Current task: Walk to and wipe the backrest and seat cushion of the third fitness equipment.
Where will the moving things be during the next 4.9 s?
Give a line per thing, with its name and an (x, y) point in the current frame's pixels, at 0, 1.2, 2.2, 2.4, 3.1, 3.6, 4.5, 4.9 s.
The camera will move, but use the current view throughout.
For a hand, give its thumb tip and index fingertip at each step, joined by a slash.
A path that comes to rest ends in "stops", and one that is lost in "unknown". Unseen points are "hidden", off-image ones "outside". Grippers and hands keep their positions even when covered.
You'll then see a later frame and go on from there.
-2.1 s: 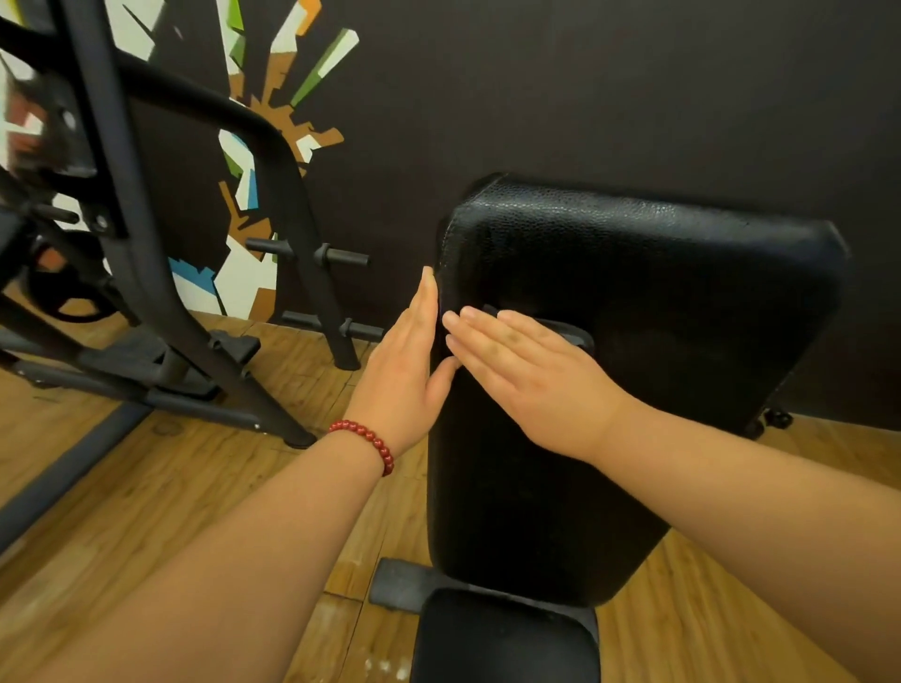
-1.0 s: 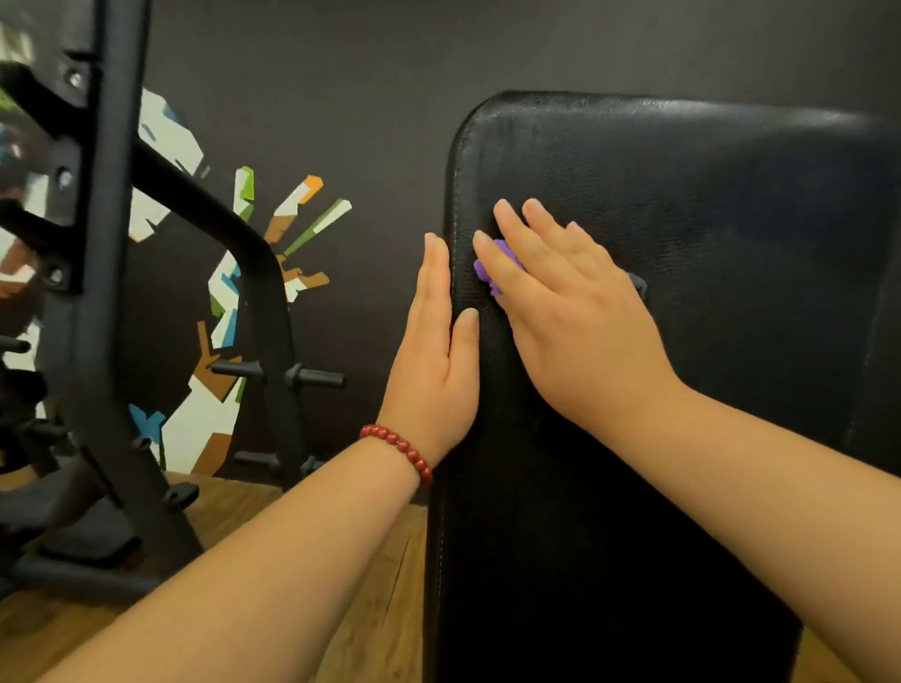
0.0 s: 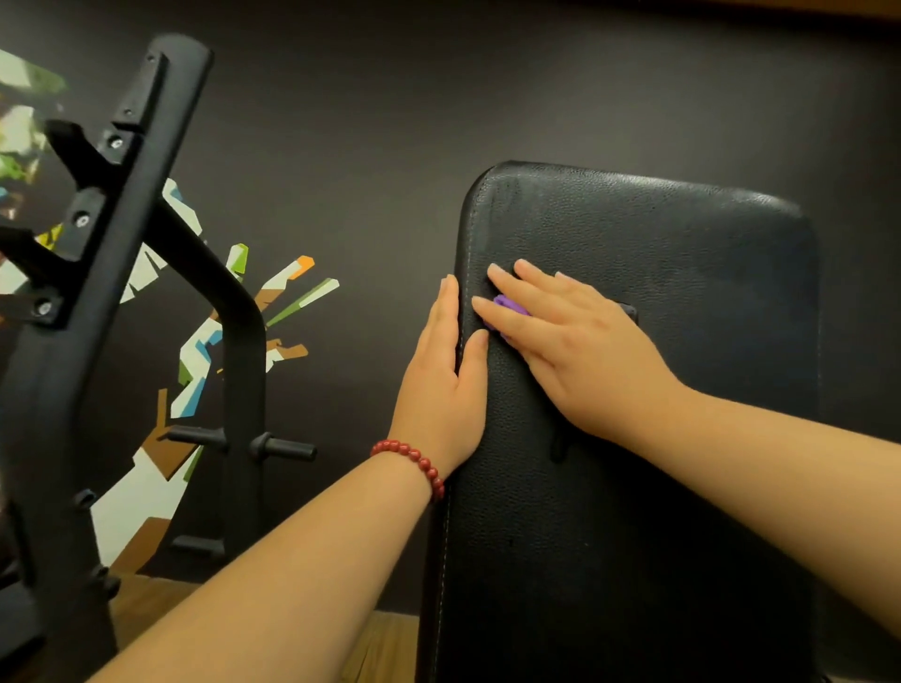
purple and dark gray cleaning brush: (563, 313) (563, 319) (581, 344) (590, 321) (672, 294) (697, 297) (725, 285) (752, 272)
left hand: (476, 332)/(447, 274) (472, 343)/(446, 285) (471, 346)/(447, 289) (483, 350)/(462, 282) (560, 327)/(522, 273) (585, 339)/(564, 269) (598, 347)/(582, 283) (604, 349)/(583, 287)
right hand: (520, 334)/(483, 298) (511, 337)/(485, 299) (543, 346)/(512, 318) (546, 330)/(525, 293) (629, 301)/(616, 266) (657, 297)/(646, 266) (687, 283)/(670, 252) (713, 275)/(694, 247)

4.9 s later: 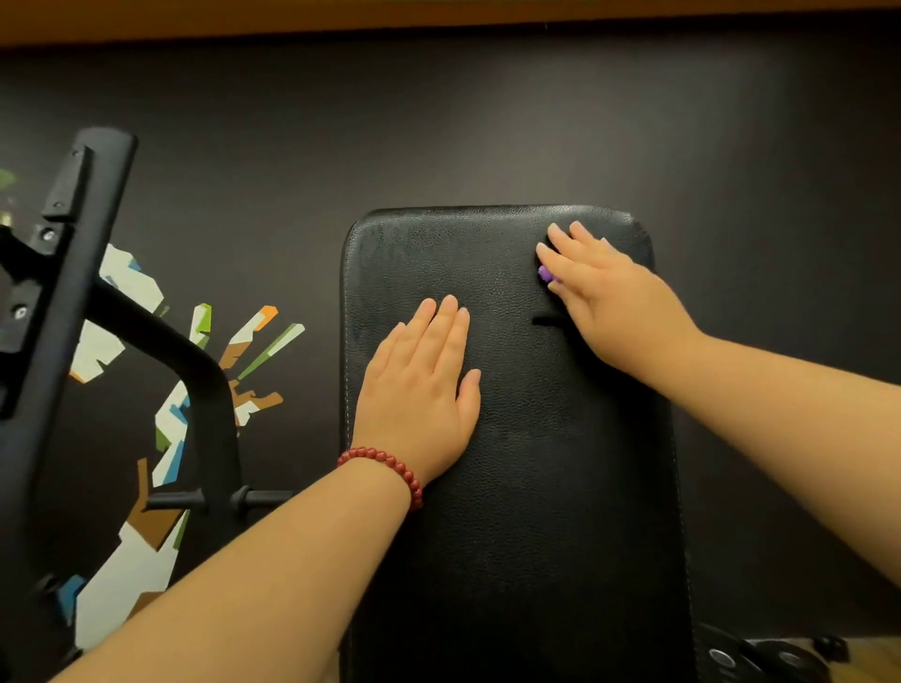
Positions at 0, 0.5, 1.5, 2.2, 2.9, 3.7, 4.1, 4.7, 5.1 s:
purple and dark gray cleaning brush: (588, 276) (603, 332) (624, 307) (623, 338) (594, 387) (562, 374) (561, 327) (530, 362) (518, 356)
left hand: (469, 363)/(450, 311) (515, 346)/(487, 281) (525, 361)/(496, 289) (522, 372)/(495, 299) (475, 390)/(449, 319) (446, 391)/(419, 322) (429, 391)/(411, 328) (428, 396)/(412, 333) (418, 405)/(404, 340)
right hand: (554, 284)/(543, 261) (565, 333)/(544, 310) (592, 309)/(583, 275) (575, 369)/(567, 317) (556, 398)/(529, 364) (523, 387)/(497, 351) (521, 341)/(514, 316) (507, 386)/(477, 367) (500, 371)/(472, 353)

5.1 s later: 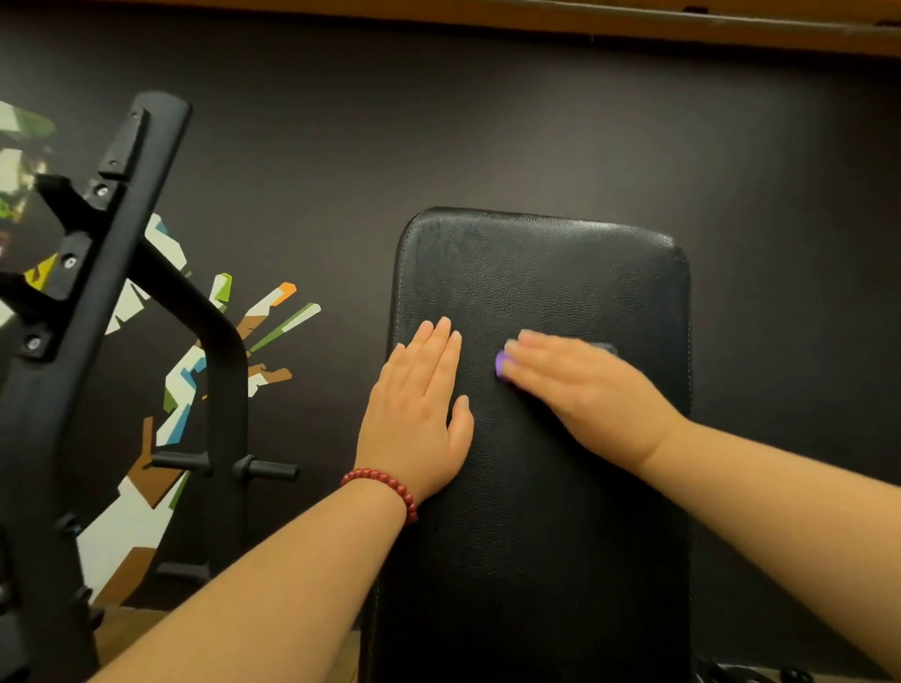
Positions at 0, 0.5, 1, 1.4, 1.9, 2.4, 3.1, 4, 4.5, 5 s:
purple and dark gray cleaning brush: (556, 359) (541, 333) (519, 332) (495, 339) (448, 363) (458, 382) (455, 385) (486, 419) (516, 438) (557, 441)
left hand: (460, 393)/(451, 332) (429, 377)/(402, 314) (426, 397)/(387, 337) (420, 401)/(375, 345) (410, 421)/(370, 368) (405, 434)/(370, 375) (405, 442)/(373, 387) (428, 465)/(402, 402) (431, 476)/(407, 409) (469, 480)/(454, 418)
right hand: (538, 371)/(512, 352) (518, 338)/(494, 321) (493, 345)/(470, 325) (470, 349)/(446, 330) (424, 379)/(400, 365) (432, 404)/(408, 390) (432, 396)/(409, 380) (461, 431)/(439, 410) (495, 450)/(467, 432) (536, 451)/(508, 430)

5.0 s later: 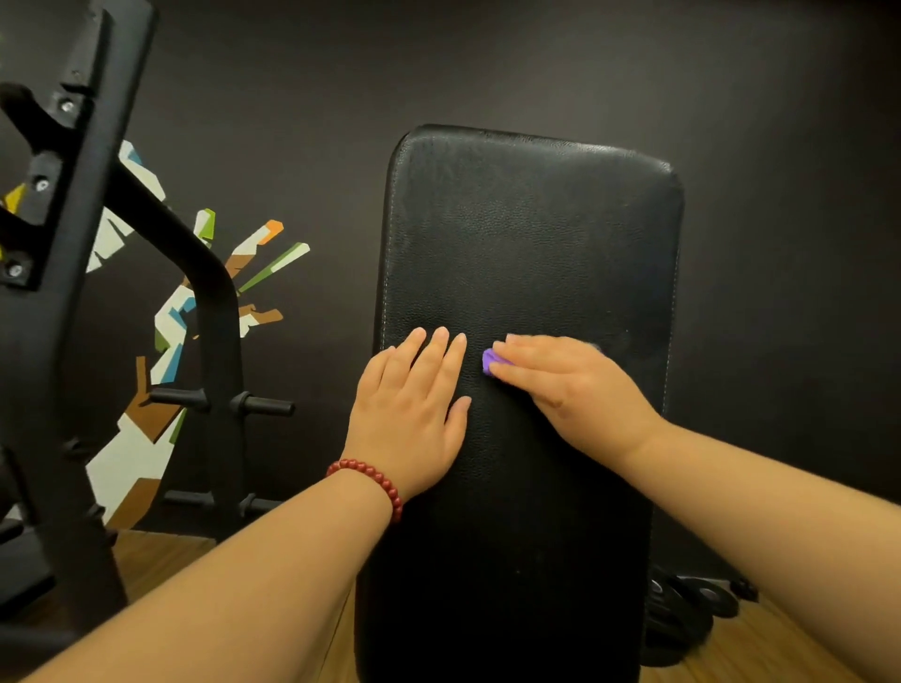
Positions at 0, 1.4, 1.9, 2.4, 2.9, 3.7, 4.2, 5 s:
purple and dark gray cleaning brush: (542, 360) (610, 375) (621, 382) (633, 355) (651, 333) (642, 430) (642, 419) (603, 438)
left hand: (458, 396)/(445, 341) (513, 412)/(502, 347) (509, 416)/(504, 355) (511, 418)/(515, 365) (516, 420)/(522, 366) (546, 478)/(537, 400) (546, 483)/(544, 411) (541, 473)/(491, 383)
right hand: (522, 369)/(496, 351) (595, 371)/(564, 359) (605, 385)/(576, 363) (623, 351)/(592, 341) (634, 336)/(611, 314) (627, 434)/(604, 408) (628, 421)/(607, 397) (570, 434)/(551, 416)

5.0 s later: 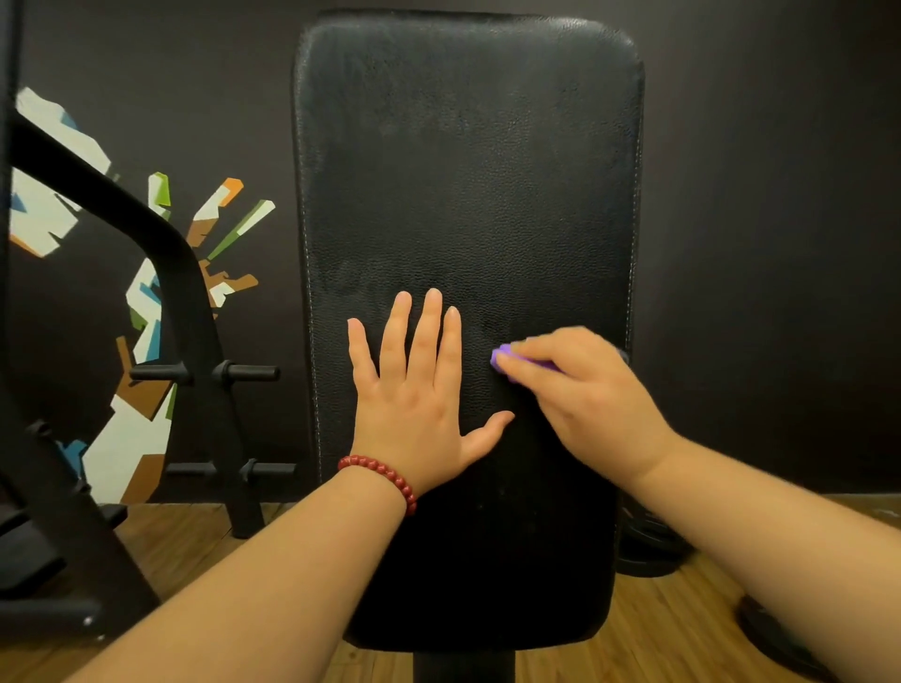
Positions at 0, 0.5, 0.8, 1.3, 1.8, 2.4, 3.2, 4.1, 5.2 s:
purple and dark gray cleaning brush: (558, 360) (543, 341) (529, 361) (511, 366) (494, 373) (489, 351) (440, 376) (388, 344) (367, 284)
left hand: (497, 405)/(436, 315) (495, 408)/(438, 316) (452, 405)/(423, 311) (436, 401)/(414, 314) (433, 398)/(378, 308) (422, 402)/(327, 318) (404, 426)/(289, 355) (396, 428)/(295, 357) (385, 388)/(296, 325)
right hand: (522, 360)/(502, 343) (505, 341)/(485, 330) (494, 369)/(469, 356) (476, 380)/(451, 364) (455, 384)/(435, 374) (458, 361)/(432, 347) (409, 396)/(385, 389) (358, 355)/(332, 354) (337, 291)/(316, 286)

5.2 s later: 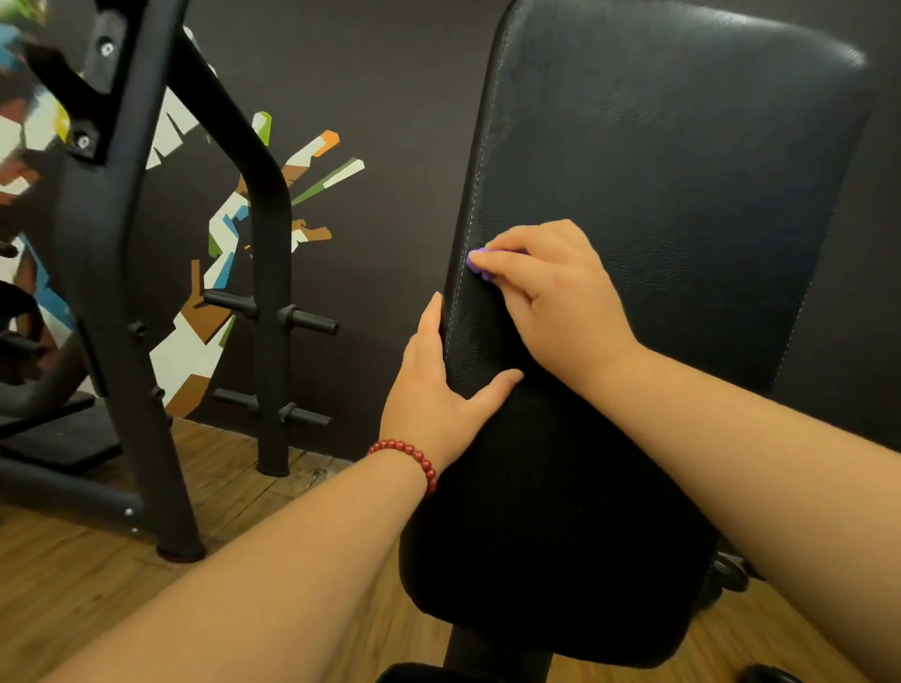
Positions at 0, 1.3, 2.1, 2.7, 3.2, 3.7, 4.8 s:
purple and dark gray cleaning brush: (531, 265) (547, 336) (511, 342) (508, 346) (528, 355) (572, 377) (560, 419)
left hand: (518, 371)/(437, 289) (514, 371)/(437, 288) (507, 421)/(429, 337) (508, 439)/(430, 343) (506, 438)/(426, 344) (504, 439)/(425, 348) (464, 372)/(470, 302)
right hand: (499, 264)/(479, 255) (522, 359)/(492, 334) (483, 378)/(454, 353) (477, 378)/(446, 359) (495, 386)/(466, 363) (536, 392)/(509, 369) (539, 433)/(511, 392)

